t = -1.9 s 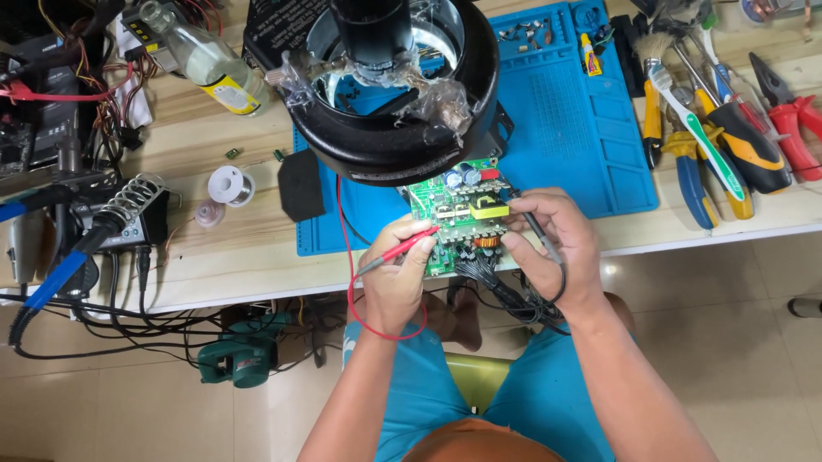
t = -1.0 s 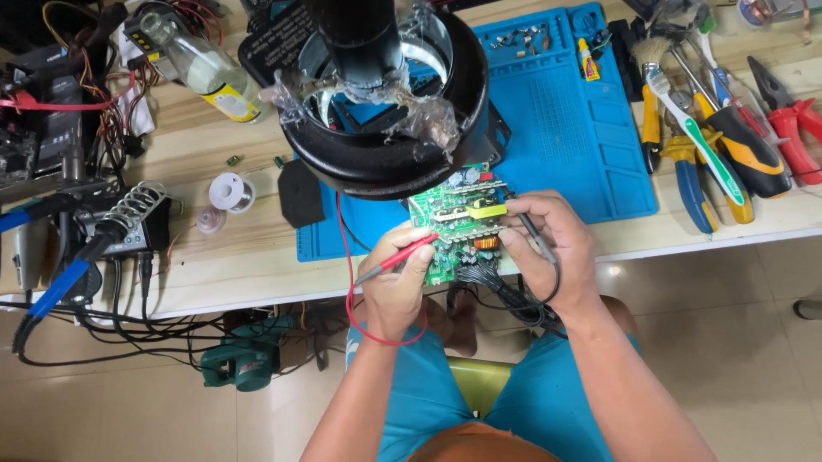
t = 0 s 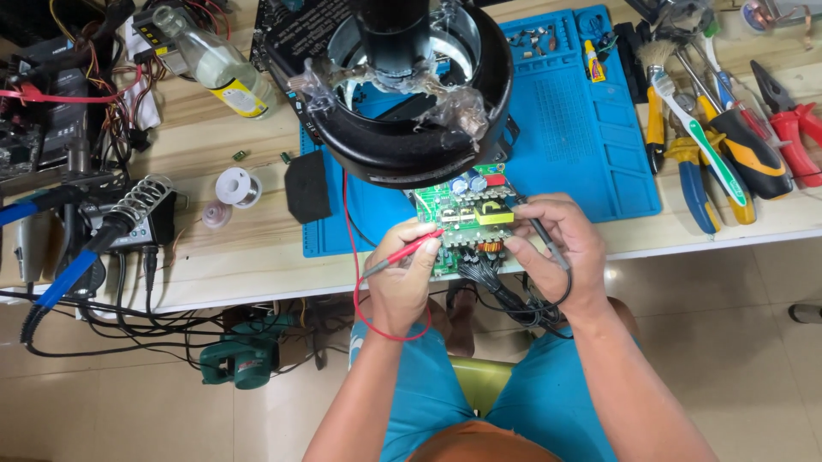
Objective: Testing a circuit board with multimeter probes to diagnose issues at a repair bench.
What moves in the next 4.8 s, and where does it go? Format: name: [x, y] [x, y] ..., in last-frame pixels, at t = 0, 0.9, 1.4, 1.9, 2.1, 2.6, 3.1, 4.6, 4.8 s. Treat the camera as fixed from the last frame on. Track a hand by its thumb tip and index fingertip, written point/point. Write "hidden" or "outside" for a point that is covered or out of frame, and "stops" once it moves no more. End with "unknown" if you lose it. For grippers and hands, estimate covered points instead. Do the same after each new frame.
green circuit board: [467, 221] [461, 221] [463, 219] [454, 218] [453, 214] [434, 206] [461, 206] [461, 240] [458, 241]
red multimeter probe: [403, 252] [404, 254] [392, 255] [389, 255] [389, 248] [375, 251] [373, 255] [325, 213] [363, 182]
black multimeter probe: [542, 234] [537, 227] [533, 220] [486, 247] [481, 235] [497, 224] [548, 189] [505, 248] [502, 250]
black metal power supply casing: [503, 135] [503, 135] [503, 135] [503, 135] [503, 135] [503, 135] [503, 135] [503, 135] [435, 155]
left hand: [434, 241]/[431, 229] [436, 243]/[430, 230] [416, 242]/[419, 227] [413, 244]/[427, 227] [405, 239]/[425, 224] [393, 244]/[417, 229] [387, 252]/[411, 230] [336, 206]/[357, 211] [404, 185]/[374, 159]
right hand: [512, 238]/[523, 212] [517, 224]/[522, 205] [510, 215]/[516, 199] [425, 319]/[461, 257] [446, 271]/[459, 255] [480, 223]/[474, 233] [517, 193]/[516, 183] [475, 270]/[484, 264] [473, 270]/[480, 265]

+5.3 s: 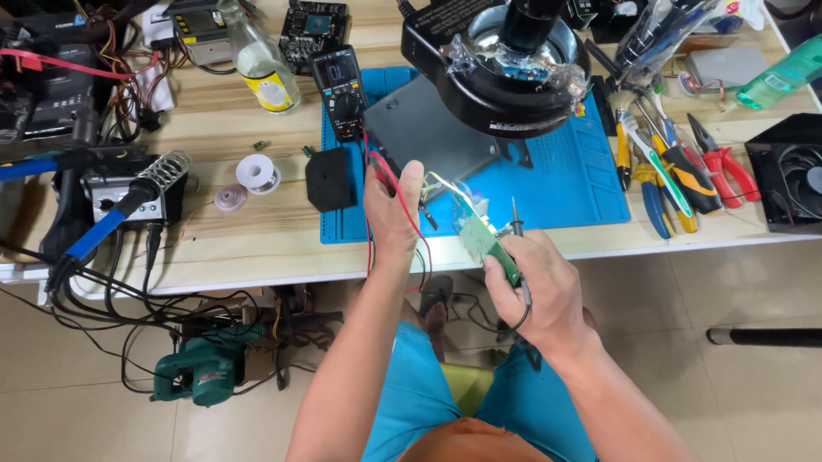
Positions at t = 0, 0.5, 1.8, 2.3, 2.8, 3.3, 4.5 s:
green circuit board: [480, 240] [495, 238] stops
red multimeter probe: [376, 162] [377, 133] [444, 249] [430, 259] [433, 262] [436, 266] [440, 265]
black multimeter probe: [518, 234] [565, 222] [559, 228] [560, 227] [560, 222] [559, 227] [527, 244]
black metal power supply casing: [437, 139] [446, 137] [466, 160] stops
left hand: [419, 161]/[403, 175] [415, 139]/[407, 167] [460, 234]/[450, 213] [452, 236]/[449, 212] [456, 250]/[448, 211] [465, 252]/[451, 214] [469, 246]/[453, 213]
right hand: [490, 258]/[497, 248] [529, 207]/[522, 207] [532, 219]/[532, 212] [533, 218]/[532, 213] [531, 212]/[533, 207] [534, 220]/[535, 211] [488, 277]/[500, 249]

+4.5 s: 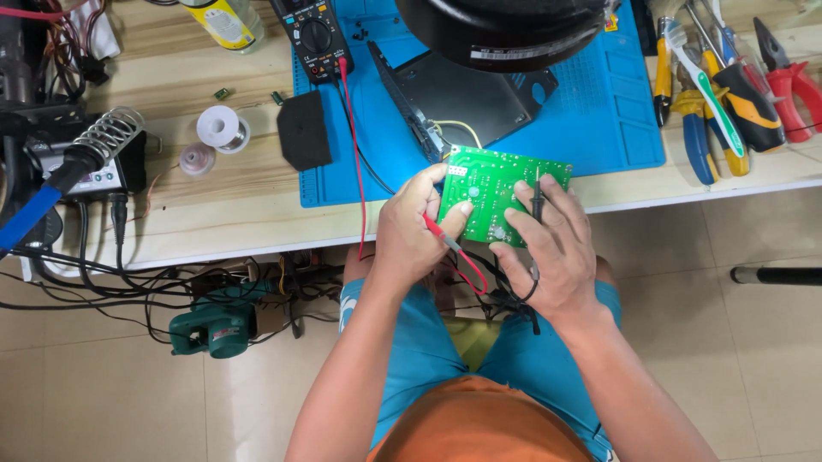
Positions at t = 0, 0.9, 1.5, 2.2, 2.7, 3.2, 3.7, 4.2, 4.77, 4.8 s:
red multimeter probe: [437, 231] [436, 233] [436, 236] [405, 234] [441, 215] [449, 190] [452, 205] [446, 187] stops
black multimeter probe: [537, 205] [530, 199] [529, 200] [524, 191] [520, 189] [557, 195] [556, 185] stops
left hand: [469, 208]/[451, 169] [469, 211]/[450, 172] [468, 211]/[451, 172] [434, 222]/[432, 176] [468, 192]/[461, 174] [478, 180]/[476, 167] [484, 189]/[476, 181] [478, 181]/[472, 173] stops
right hand: [491, 245]/[505, 212] [477, 248]/[497, 208] [472, 243]/[494, 204] [476, 242]/[494, 200] [474, 236]/[494, 198] [551, 206]/[540, 167] [532, 179]/[527, 169] [526, 178]/[527, 177] stops

